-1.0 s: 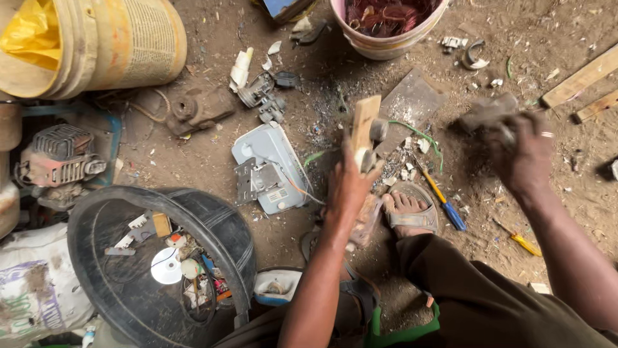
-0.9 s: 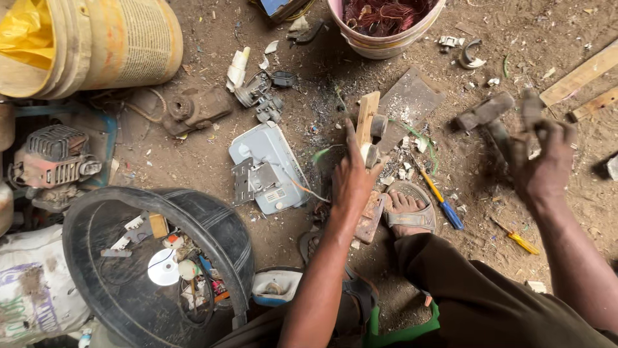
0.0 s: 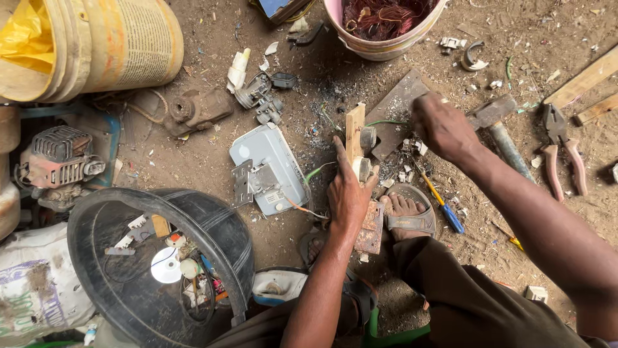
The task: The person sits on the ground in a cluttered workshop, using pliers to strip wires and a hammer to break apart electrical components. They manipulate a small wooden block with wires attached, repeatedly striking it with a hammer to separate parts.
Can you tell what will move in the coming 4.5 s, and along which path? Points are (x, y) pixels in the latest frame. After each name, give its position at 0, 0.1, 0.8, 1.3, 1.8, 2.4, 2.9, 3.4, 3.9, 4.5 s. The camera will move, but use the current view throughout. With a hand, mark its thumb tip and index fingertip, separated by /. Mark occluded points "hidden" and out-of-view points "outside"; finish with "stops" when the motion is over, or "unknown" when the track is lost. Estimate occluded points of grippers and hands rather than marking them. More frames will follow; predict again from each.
wooden block with sockets and wires: (355, 137) (357, 139) (353, 138) (363, 136) (364, 138) (359, 136) (357, 138) (356, 140) (365, 156) (376, 176)
hammer with grey metal handle: (502, 136) (502, 136) (495, 136) (449, 182) (428, 176) (425, 153) (427, 156) (431, 166) (476, 147) (476, 152)
left hand: (377, 174)/(332, 140) (378, 174)/(332, 140) (368, 162)/(343, 147) (359, 159)/(350, 143) (357, 160)/(353, 143) (352, 158)/(347, 142) (350, 157)/(343, 141) (350, 159)/(344, 141) (332, 161)/(336, 151) (333, 170)/(342, 167)
right hand: (419, 114)/(420, 117) (441, 108)/(436, 113) (489, 149)/(516, 129) (458, 197)/(465, 182) (437, 193)/(444, 187) (435, 172)/(440, 178) (438, 176)/(442, 180) (439, 184)/(442, 192) (461, 171)/(468, 147) (411, 179)/(402, 174)

